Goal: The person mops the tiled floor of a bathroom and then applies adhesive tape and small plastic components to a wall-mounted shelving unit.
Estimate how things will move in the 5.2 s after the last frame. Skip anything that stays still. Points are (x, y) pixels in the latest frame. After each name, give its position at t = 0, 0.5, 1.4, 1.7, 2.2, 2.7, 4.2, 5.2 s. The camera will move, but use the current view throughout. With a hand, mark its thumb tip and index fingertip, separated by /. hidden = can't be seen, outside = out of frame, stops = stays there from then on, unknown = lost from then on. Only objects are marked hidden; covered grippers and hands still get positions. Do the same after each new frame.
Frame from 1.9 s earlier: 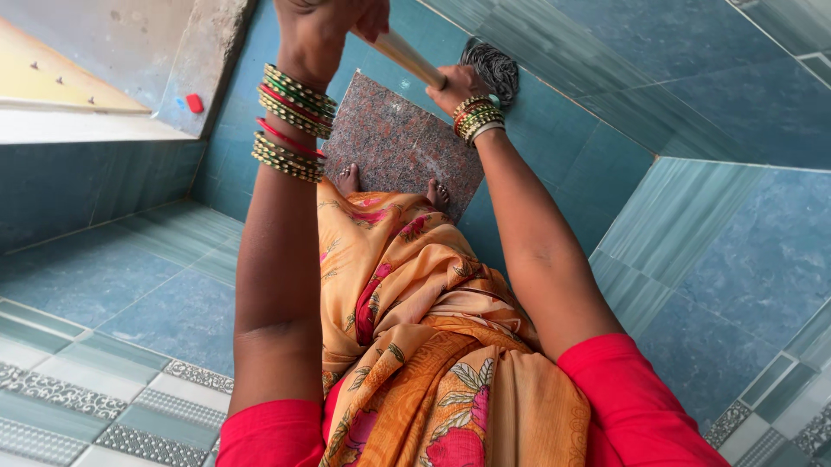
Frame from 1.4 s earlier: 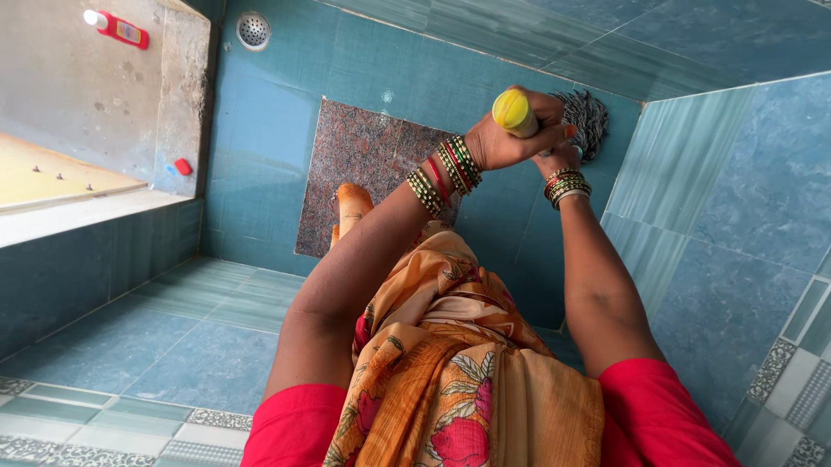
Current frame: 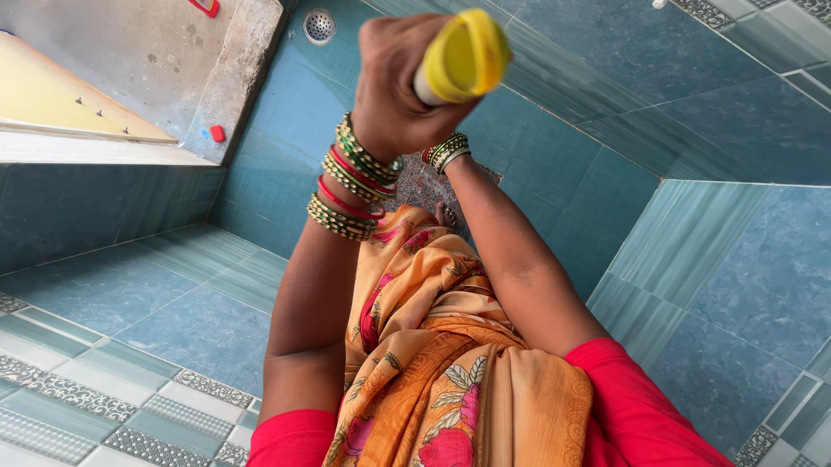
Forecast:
string mop with yellow-tipped handle: (441, 80) (435, 110) (573, 119) (533, 95) (412, 124) (458, 112) (454, 134) (331, 109)
left hand: (496, 75)/(466, 46) (412, 46)/(389, 77) (651, 79)/(636, 83) unknown
right hand: (388, 103)/(400, 108) (447, 116)/(459, 127) (543, 107)/(546, 119) (492, 71)/(497, 73) (379, 117)/(382, 105) (451, 123)/(460, 124) (414, 114)/(418, 111) (361, 120)/(377, 129)

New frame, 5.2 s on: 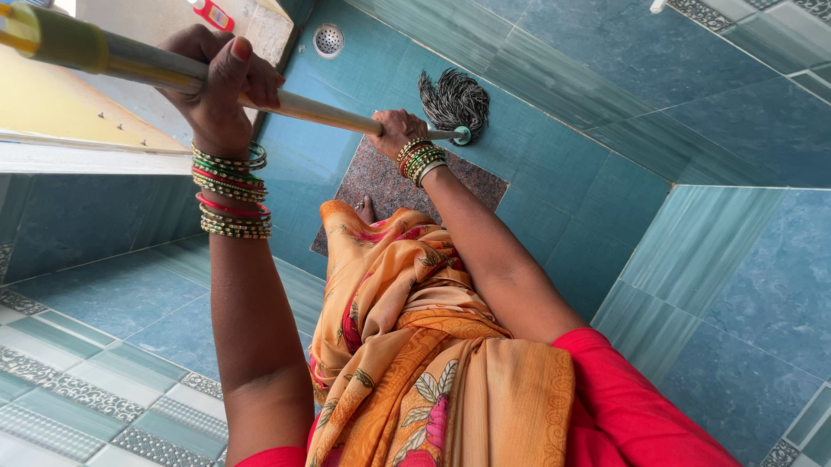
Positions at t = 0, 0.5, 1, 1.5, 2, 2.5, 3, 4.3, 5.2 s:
string mop with yellow-tipped handle: (331, 117) (470, 113) (621, 141) (653, 136) (630, 142) (563, 133) (451, 131) (483, 59) (695, 137)
left hand: (235, 42)/(235, 64) (464, 55)/(442, 79) (675, 110)/(644, 118) (732, 113)/(694, 116) (687, 134)/(685, 133) (636, 143)/(609, 142) (526, 110)/(487, 121) outside outside
right hand: (363, 128)/(379, 136) (491, 125)/(501, 137) (596, 148)/(599, 157) (615, 140)/(617, 145) (594, 162)/(607, 154) (546, 151)/(554, 155) (434, 106)/(443, 109) (469, 122)/(481, 123) (586, 173)/(587, 179)

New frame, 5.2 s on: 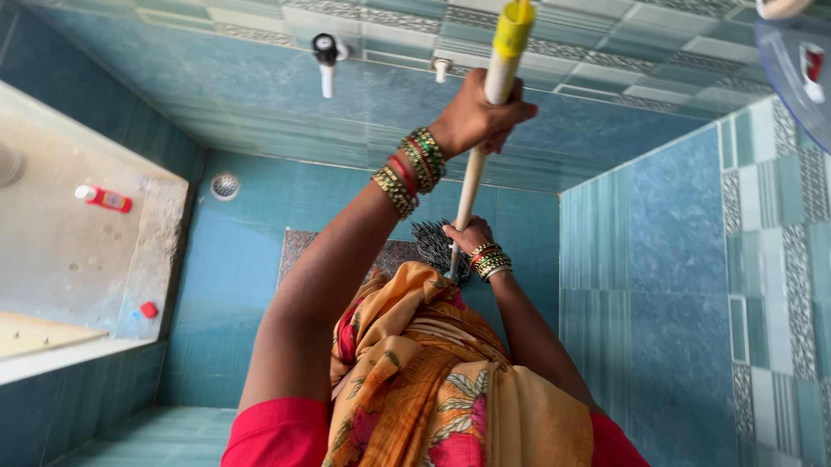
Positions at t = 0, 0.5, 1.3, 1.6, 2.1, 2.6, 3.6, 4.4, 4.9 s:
string mop with yellow-tipped handle: (473, 179) (469, 169) (403, 103) (350, 82) (395, 60) outside outside stops
small gold-capped bottle: hidden hidden (777, 76) (777, 76) (777, 76) (777, 76) (725, 50) outside outside
white and maroon packet: hidden hidden (780, 21) (780, 21) (780, 21) (780, 21) outside outside outside
left hand: (534, 108)/(513, 119) (523, 89)/(502, 102) outside outside outside outside (653, 74)/(724, 9) (541, 13)/outside (541, 47)/outside
right hand: (445, 228)/(451, 231) (445, 225)/(451, 225) (414, 145)/(421, 143) (429, 173)/(441, 167) (459, 206)/(470, 200) (621, 106)/(635, 95) (683, 65)/(747, 22) (596, 28)/outside (560, 9)/outside

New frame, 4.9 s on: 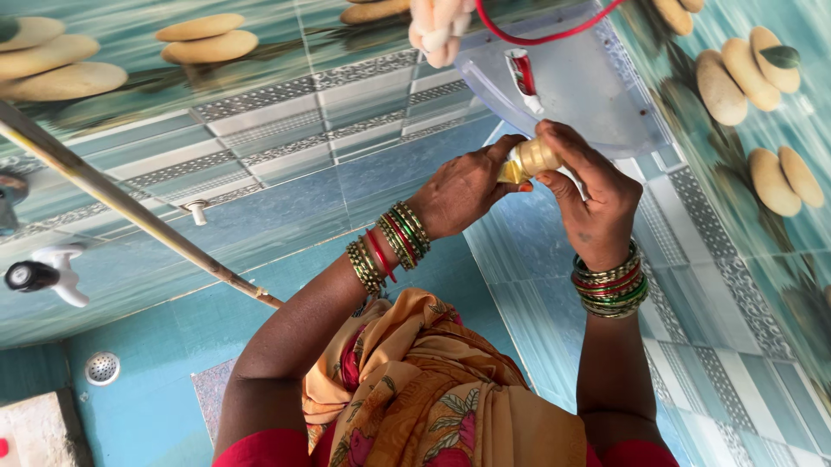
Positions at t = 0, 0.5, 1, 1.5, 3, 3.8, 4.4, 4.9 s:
small gold-capped bottle: (528, 161) (517, 173) (520, 170) (632, 193) (532, 129) (582, 136) (568, 137) (561, 139)
white and maroon packet: (455, 173) (468, 180) (482, 187) (592, 201) (495, 174) (497, 140) (482, 140) (476, 140)
small red and white tube: (525, 78) (525, 78) (525, 78) (525, 78) (562, 64) (594, 111) (586, 109) (580, 110)
left hand: (528, 190)/(520, 137) (522, 207)/(517, 146) (495, 203)/(490, 165) (590, 213)/(593, 183) (523, 145)/(516, 127) (548, 130)/(562, 107) (538, 138)/(548, 121) (534, 138)/(542, 122)
right hand: (534, 172)/(548, 129) (526, 187)/(539, 148) (529, 179)/(542, 141) (638, 203)/(666, 170) (555, 92)/(566, 78) (611, 120)/(593, 104) (555, 98)/(556, 79) (521, 79)/(552, 40)

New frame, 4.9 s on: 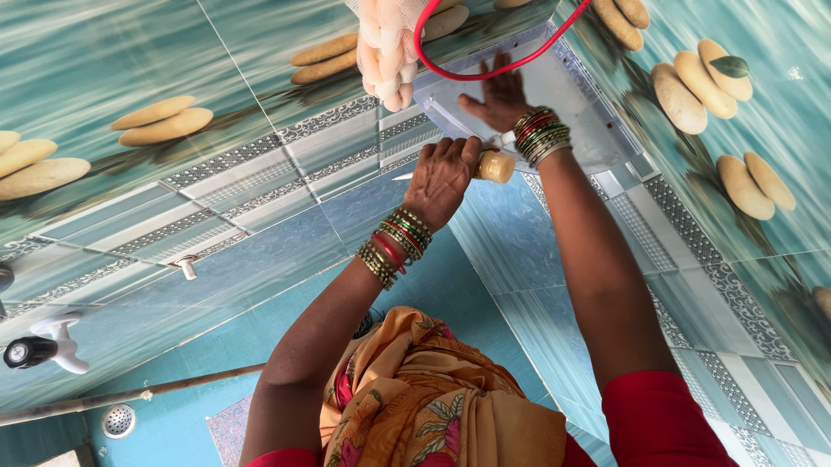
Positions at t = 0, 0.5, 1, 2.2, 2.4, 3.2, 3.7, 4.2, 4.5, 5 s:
small gold-capped bottle: (491, 166) (495, 155) (511, 144) (487, 138) (487, 141) (497, 136) (503, 144) (504, 149) (505, 148) (511, 145)
small red and white tube: (493, 143) (501, 130) (511, 123) (488, 116) (488, 118) hidden hidden hidden hidden hidden
left hand: (469, 165)/(473, 149) (468, 156)/(476, 132) (476, 146)/(491, 130) (457, 143)/(466, 128) (460, 141)/(469, 128) (466, 147)/(474, 131) (471, 156)/(483, 132) (469, 158)/(484, 139) (469, 160)/(487, 139) (476, 154)/(495, 129)
right hand: (459, 101)/(486, 58) (488, 122)/(452, 86) (560, 134)/(557, 136) (586, 158)/(594, 153) (545, 162)/(560, 148) (509, 137)/(500, 109) (481, 116)/(490, 75) (473, 92)/(496, 47) (464, 107)/(465, 66) (456, 112)/(429, 94)

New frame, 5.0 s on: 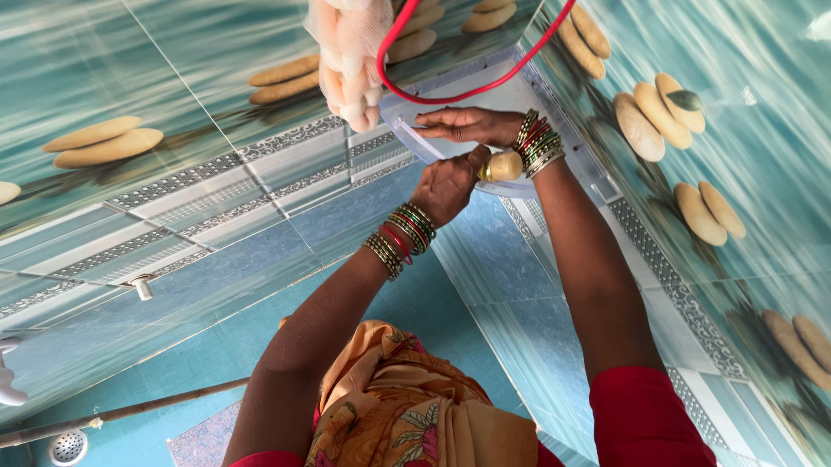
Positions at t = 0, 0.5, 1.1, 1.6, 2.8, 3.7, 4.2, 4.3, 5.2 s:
small gold-capped bottle: (499, 166) (482, 154) (466, 140) (464, 141) (456, 150) (430, 181) (422, 190) (426, 193) (460, 195)
left hand: (466, 176)/(483, 152) (464, 164)/(476, 129) (452, 152)/(451, 132) (450, 151)/(449, 132) (441, 160)/(438, 145) (403, 192)/(414, 169) (399, 199)/(406, 176) (402, 200)/(412, 177) (437, 189)/(451, 167)
right hand: (445, 137)/(419, 123) (483, 138)/(469, 140) (502, 133)/(514, 136) (522, 152)/(524, 152) (509, 193)/(517, 185) (463, 198)/(464, 174) (500, 159)/(513, 149) (492, 164)/(498, 141) (441, 145)/(430, 120)

